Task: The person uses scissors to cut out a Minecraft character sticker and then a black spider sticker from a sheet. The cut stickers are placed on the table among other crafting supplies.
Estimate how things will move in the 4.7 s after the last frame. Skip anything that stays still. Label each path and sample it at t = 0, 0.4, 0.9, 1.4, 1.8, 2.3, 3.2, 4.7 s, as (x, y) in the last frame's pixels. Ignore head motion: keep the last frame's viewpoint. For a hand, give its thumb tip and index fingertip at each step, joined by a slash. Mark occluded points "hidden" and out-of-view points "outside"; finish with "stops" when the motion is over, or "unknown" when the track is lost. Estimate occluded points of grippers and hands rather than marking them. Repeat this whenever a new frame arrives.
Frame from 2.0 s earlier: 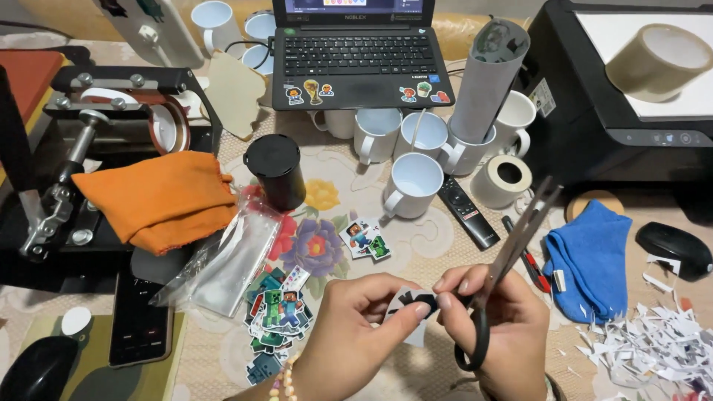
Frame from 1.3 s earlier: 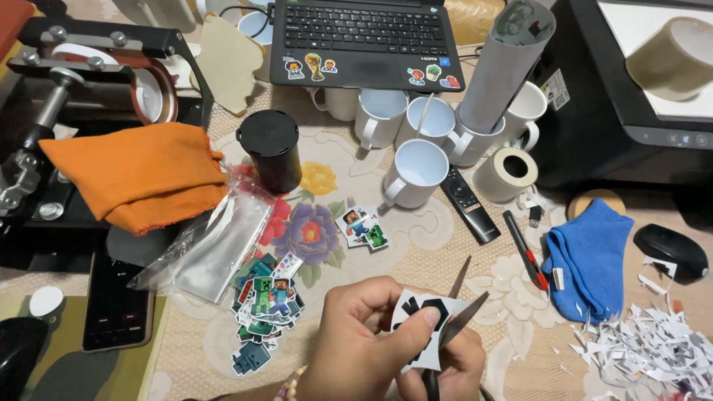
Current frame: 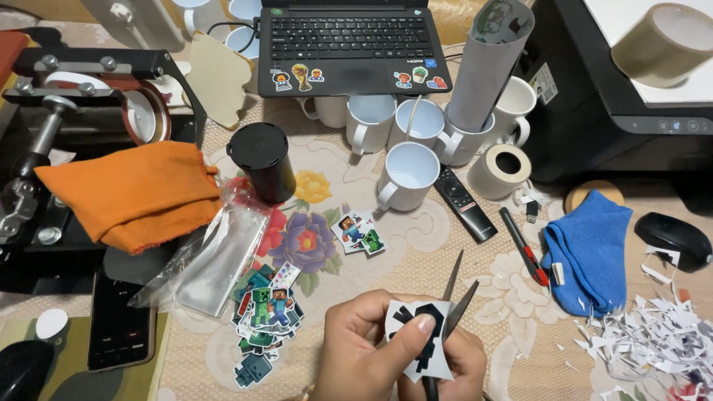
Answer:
black-handled scissors: (444, 332) (444, 340) (450, 340) (434, 352) (423, 352) (433, 345) (450, 324) (474, 360)
black spider sticker on white paper: (419, 334) (417, 338) (418, 337) (407, 334) (393, 332) (403, 321) (419, 309) (450, 331)
left hand: (429, 321)/(423, 332) (428, 324)/(425, 327) (431, 323)/(430, 320) (424, 330)/(419, 342) (407, 334)/(396, 342) (416, 322)/(393, 330) (435, 312)/(424, 340) (464, 341)/(451, 365)
right hand: (409, 333)/(425, 321) (418, 323)/(430, 321) (433, 317)/(434, 323) (394, 368)/(419, 381) (382, 376)/(415, 389) (391, 367)/(421, 380) (412, 349)/(428, 355) (434, 388)/(457, 395)

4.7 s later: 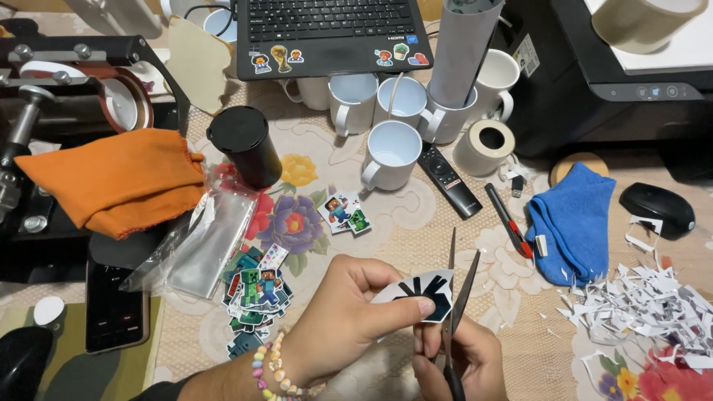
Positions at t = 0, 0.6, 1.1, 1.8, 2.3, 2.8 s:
black-handled scissors: (450, 326) (448, 342) stops
black spider sticker on white paper: (421, 297) (417, 302) (418, 308) (421, 309) (417, 309) (418, 315)
left hand: (434, 306)/(422, 329) (428, 315)/(407, 322) (426, 325)/(419, 323) (433, 312)/(426, 333) (427, 314)/(419, 325) (428, 319)/(422, 331)
right hand: (412, 354)/(435, 360) (410, 364)/(442, 376) (404, 374)/(441, 379) (411, 368)/(440, 374) (409, 363)/(436, 371) (407, 364)/(434, 371)

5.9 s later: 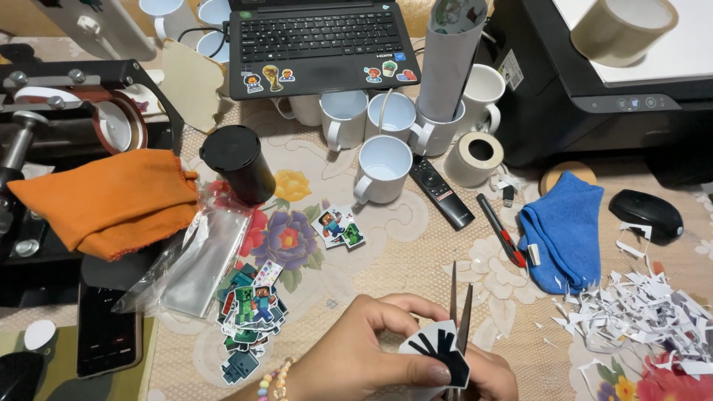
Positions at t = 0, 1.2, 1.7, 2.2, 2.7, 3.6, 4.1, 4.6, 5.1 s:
black-handled scissors: hidden (440, 318) (448, 322) (449, 328) (439, 330) (457, 323) (464, 350) (456, 367) (455, 371)
black spider sticker on white paper: (437, 356) (405, 290) (410, 299) (407, 299) (394, 296) (423, 286) (435, 300) (441, 315) (440, 324)
left hand: (446, 374)/(441, 358) (426, 287)/(433, 271) (436, 299)/(436, 299) (434, 304)/(440, 290) (420, 306)/(415, 304) (445, 311)/(434, 341) (441, 332)/(413, 348) (432, 352)/(409, 349) (431, 360)/(397, 358)

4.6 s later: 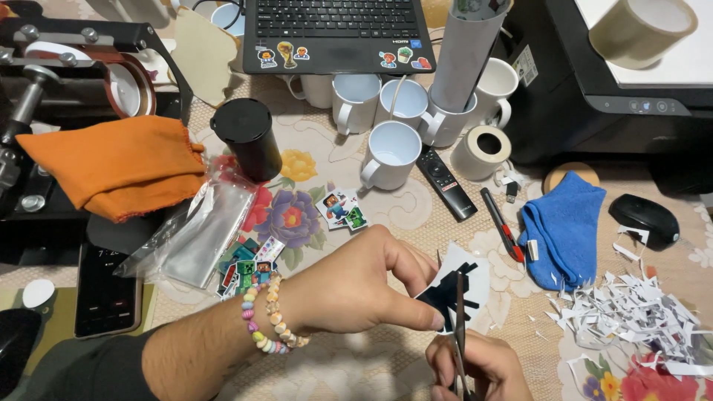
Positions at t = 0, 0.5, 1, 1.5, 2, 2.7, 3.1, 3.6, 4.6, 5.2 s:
black-handled scissors: (459, 345) (457, 350) (454, 348) (455, 342) (453, 341) (466, 338) (469, 337) (467, 334) (465, 337) (506, 318)
black spider sticker on white paper: (453, 290) (453, 298) (450, 306) (450, 307) (448, 300) (445, 329) (453, 333) (452, 331) (439, 288) (470, 290)
left hand: (442, 324)/(420, 320) (441, 331)/(408, 328) (440, 335)/(402, 332) (436, 337)/(422, 319) (438, 299)/(427, 307) (452, 346)/(448, 336) (463, 359)/(454, 345) (457, 352)/(451, 340) (437, 286)/(434, 295) (455, 306)/(443, 300)
right hand: (425, 384)/(453, 384) (421, 385)/(452, 385) (420, 381)/(447, 380) (422, 380)/(451, 378) (422, 374)/(444, 374) (432, 368)/(443, 367) (437, 374)/(453, 337) (431, 363)/(452, 345) (428, 365)/(445, 372) (464, 317)/(486, 329)

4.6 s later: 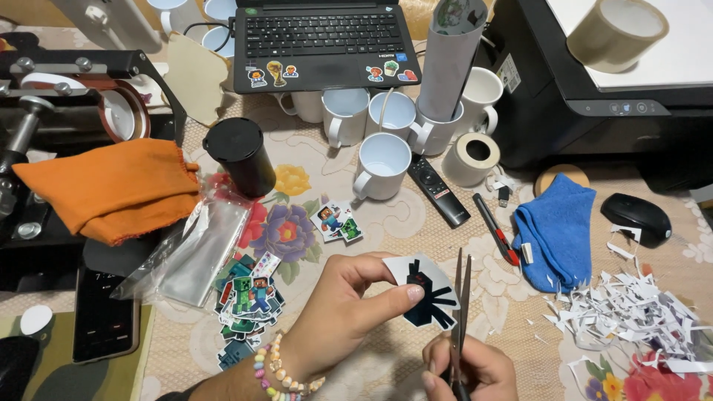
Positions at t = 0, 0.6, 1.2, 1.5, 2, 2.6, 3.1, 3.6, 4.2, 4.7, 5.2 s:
black-handled scissors: (457, 341) (496, 319) (471, 323) (445, 366) (448, 349) (450, 345) (449, 341) (448, 339) (459, 341) (457, 343) (472, 344)
black spider sticker on white paper: (424, 293) (459, 294) (453, 280) (453, 283) (455, 290) (456, 302) (456, 302) (457, 307) (456, 308) (453, 307) (450, 323)
left hand: (423, 291)/(421, 300) (443, 310)/(431, 305) (435, 285)/(433, 280) (435, 291)/(430, 292) (436, 301)/(422, 305) (442, 316)/(430, 324) (441, 315)/(429, 321) (443, 315)/(437, 310) (446, 314)/(431, 315) (454, 294)/(440, 295) (445, 314)/(439, 310)
right hand: (421, 371)/(439, 377) (455, 321)/(478, 331) (499, 324)/(457, 321) (413, 392)/(420, 386) (408, 377)/(423, 375) (413, 374)/(428, 344) (410, 370)/(426, 373) (412, 367)/(427, 366) (415, 372)/(430, 375) (419, 365)/(431, 371) (431, 369)/(433, 365)

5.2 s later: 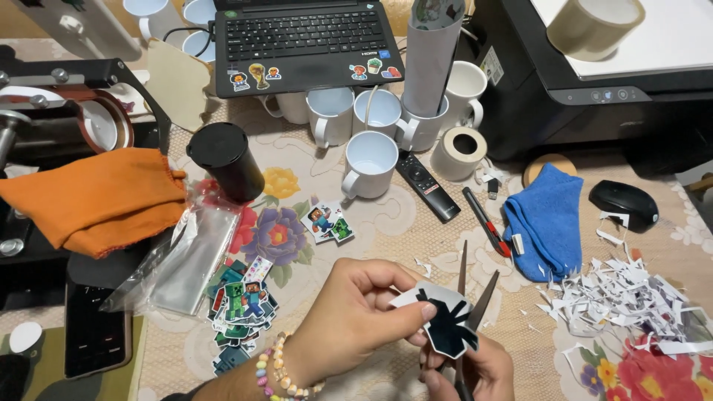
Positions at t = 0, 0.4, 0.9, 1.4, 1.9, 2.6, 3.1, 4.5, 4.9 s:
black-handled scissors: (463, 339) (470, 335) (473, 327) (474, 323) (477, 337) (463, 291) (448, 225) (420, 244) (422, 245)
black spider sticker on white paper: (439, 319) (452, 333) (454, 331) (455, 329) (459, 339) (425, 272) (407, 198) (385, 199) (385, 202)
left hand: (433, 310)/(428, 306) (446, 342)/(437, 339) (448, 339)/(439, 338) (450, 340)/(441, 339) (449, 344)/(439, 343) (417, 260)/(413, 255) (413, 210)/(406, 237) (384, 210)/(351, 224) (384, 215)/(357, 227)
right hand: (424, 366)/(426, 361) (434, 369)/(450, 352) (434, 357)/(459, 338) (436, 354)/(467, 340) (440, 358)/(479, 343) (425, 319)/(428, 315) (401, 254)/(409, 258) (384, 282)/(398, 281) (387, 278)/(406, 284)

